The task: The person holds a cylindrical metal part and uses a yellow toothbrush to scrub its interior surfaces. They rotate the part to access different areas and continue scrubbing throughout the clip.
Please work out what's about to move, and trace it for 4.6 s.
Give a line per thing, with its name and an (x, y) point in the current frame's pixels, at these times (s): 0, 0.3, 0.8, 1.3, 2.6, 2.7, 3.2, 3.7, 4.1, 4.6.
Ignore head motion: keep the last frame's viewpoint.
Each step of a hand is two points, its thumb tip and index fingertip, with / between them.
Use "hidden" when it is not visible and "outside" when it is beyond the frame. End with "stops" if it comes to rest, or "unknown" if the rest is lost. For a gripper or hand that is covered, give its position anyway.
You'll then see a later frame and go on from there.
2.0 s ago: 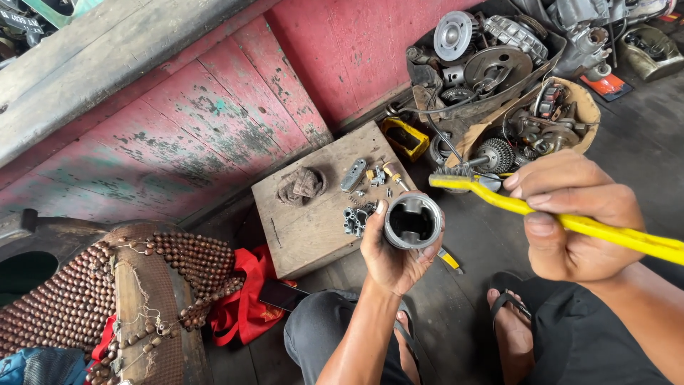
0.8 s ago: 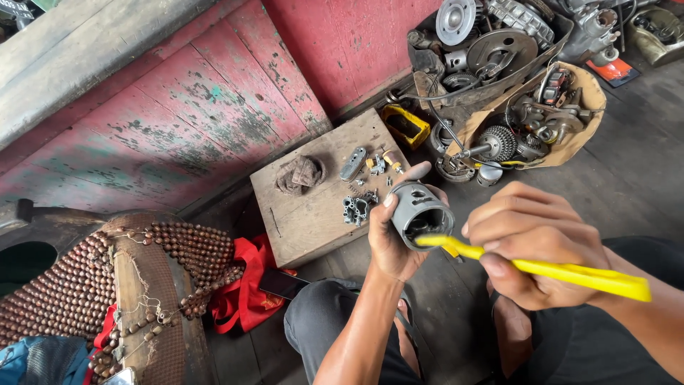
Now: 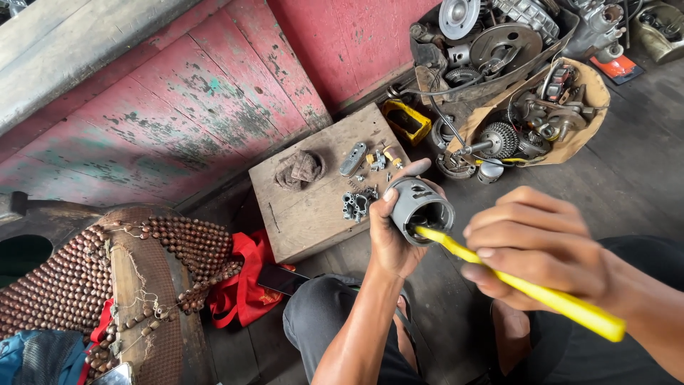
gray metal piston: (419, 210) (417, 208) (418, 209) (422, 209) (423, 210) (421, 209) (413, 207) (394, 206) stops
yellow-handled brush: (511, 276) (507, 273) (526, 270) (490, 261) (524, 250) (509, 246) (494, 258) (479, 278) (462, 282) (544, 269)
left hand: (393, 193)/(426, 164) (390, 190)/(425, 164) (390, 186)/(430, 166) (394, 180)/(439, 169) (398, 184)/(437, 169) (396, 183)/(433, 168) (384, 186)/(422, 165) (370, 199)/(388, 162) (375, 205)/(388, 168) (363, 196)/(389, 162)
right hand: (466, 271)/(490, 259) (464, 267)/(484, 253) (488, 257)/(506, 248) (452, 257)/(466, 243) (485, 232)/(488, 254) (475, 232)/(490, 244) (463, 247)/(490, 248) (451, 256)/(496, 273) (438, 271)/(484, 290) (514, 248)/(540, 252)

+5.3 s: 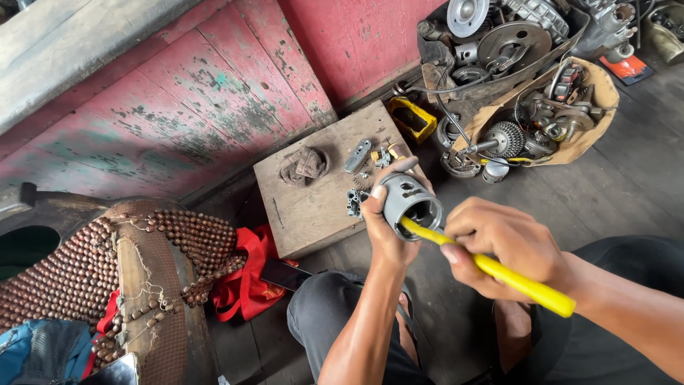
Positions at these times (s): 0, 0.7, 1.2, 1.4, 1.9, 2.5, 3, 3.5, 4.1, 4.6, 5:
yellow-handled brush: (482, 261) (561, 227) (493, 242) (490, 239) (497, 238) (497, 240) (542, 240) (537, 242) (508, 245) (512, 240) (481, 255)
left hand: (383, 189)/(413, 164) (377, 182)/(415, 160) (381, 184)/(415, 163) (381, 186)/(417, 165) (377, 185)/(409, 165) (385, 186)/(419, 168) (373, 178)/(413, 159) (376, 183)/(418, 161) (392, 180)/(428, 165) (394, 177)/(434, 162) (380, 176)/(418, 157)
right hand: (448, 246)/(477, 254) (520, 205)/(558, 217) (459, 231)/(485, 236) (455, 229)/(483, 232) (464, 229)/(500, 233) (461, 230)/(492, 236) (500, 231)/(524, 218) (495, 232)/(501, 227) (474, 238)/(499, 242) (472, 226)/(496, 231) (448, 243)/(475, 245)

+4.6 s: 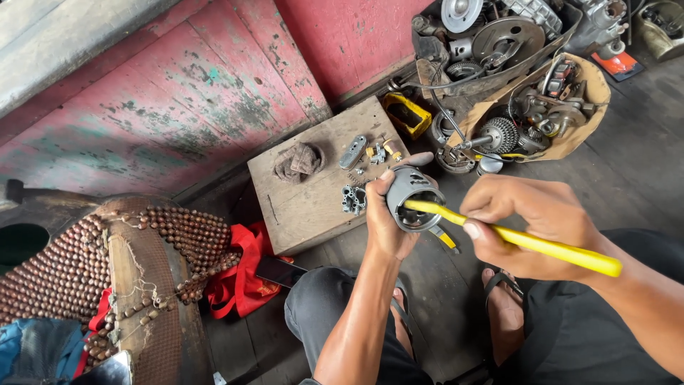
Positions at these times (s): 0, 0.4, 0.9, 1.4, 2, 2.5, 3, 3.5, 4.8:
gray metal piston: (414, 199) (405, 194) (409, 196) (408, 196) (408, 194) (418, 186) (428, 188) stops
yellow-handled brush: (507, 234) (476, 249) (513, 245) (510, 242) (484, 237) (508, 193) (489, 205) (484, 218) (507, 194)
left hand: (389, 172)/(430, 157) (375, 171)/(413, 152) (385, 170)/(421, 155) (385, 173)/(420, 156) (386, 179)/(408, 157) (399, 184)/(404, 162) (395, 176)/(405, 177) (399, 184)/(404, 176) (424, 192)/(417, 151)
right hand: (467, 220)/(491, 225) (443, 238)/(470, 240) (468, 226)/(508, 234) (468, 229)/(501, 235) (445, 228)/(462, 223) (467, 199)/(479, 181) (448, 205)/(472, 197) (442, 214)/(466, 203) (460, 194)/(485, 187)

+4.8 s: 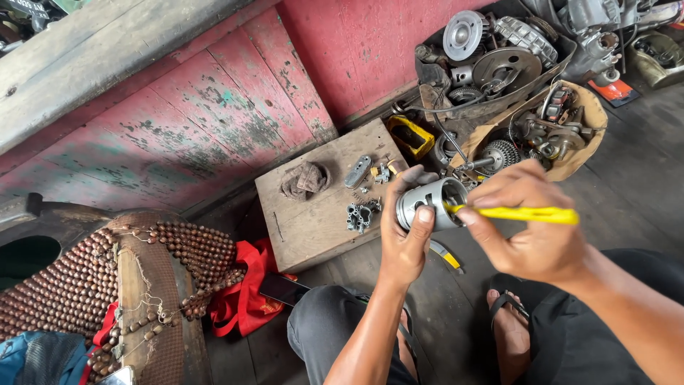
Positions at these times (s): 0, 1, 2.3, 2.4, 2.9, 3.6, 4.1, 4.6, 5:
gray metal piston: (432, 205) (450, 215) (447, 210) (448, 210) (449, 208) (448, 217) (445, 216) (447, 211) (442, 217)
yellow-handled brush: (507, 213) (539, 187) (525, 205) (518, 214) (536, 208) (511, 219) (508, 221) (521, 211) (501, 223)
left hand: (427, 210)/(420, 171) (480, 243)/(442, 186) (475, 237)/(443, 181) (479, 238)/(448, 183) (469, 239)/(438, 188) (479, 256)/(452, 183) (477, 241)/(446, 195) (469, 238)/(440, 186) (482, 247)/(443, 192)
right hand: (462, 212)/(485, 206) (495, 195)/(513, 183) (487, 209)/(502, 196) (474, 219)/(488, 206) (495, 209)/(513, 199) (478, 226)/(486, 213) (472, 228)/(485, 217) (484, 217)/(496, 206) (466, 231)/(475, 220)

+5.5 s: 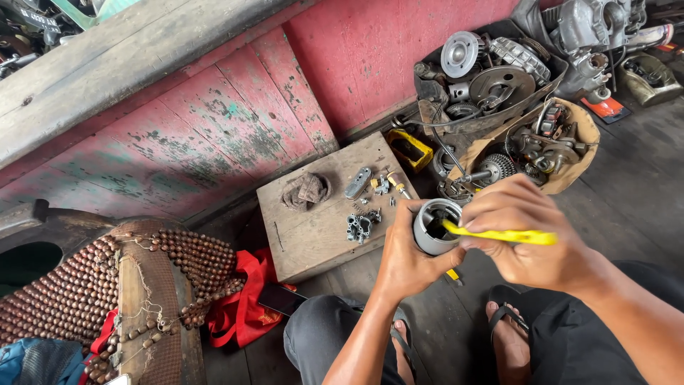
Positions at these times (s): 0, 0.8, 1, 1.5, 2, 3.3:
yellow-handled brush: (495, 234) (510, 225) (512, 219) (499, 226) (494, 229) (520, 218)
right hand: (461, 240)/(469, 230) (473, 231)/(483, 220) (480, 224)/(488, 213) (464, 230)/(476, 221) (462, 233)/(471, 225) (485, 220)/(496, 210)

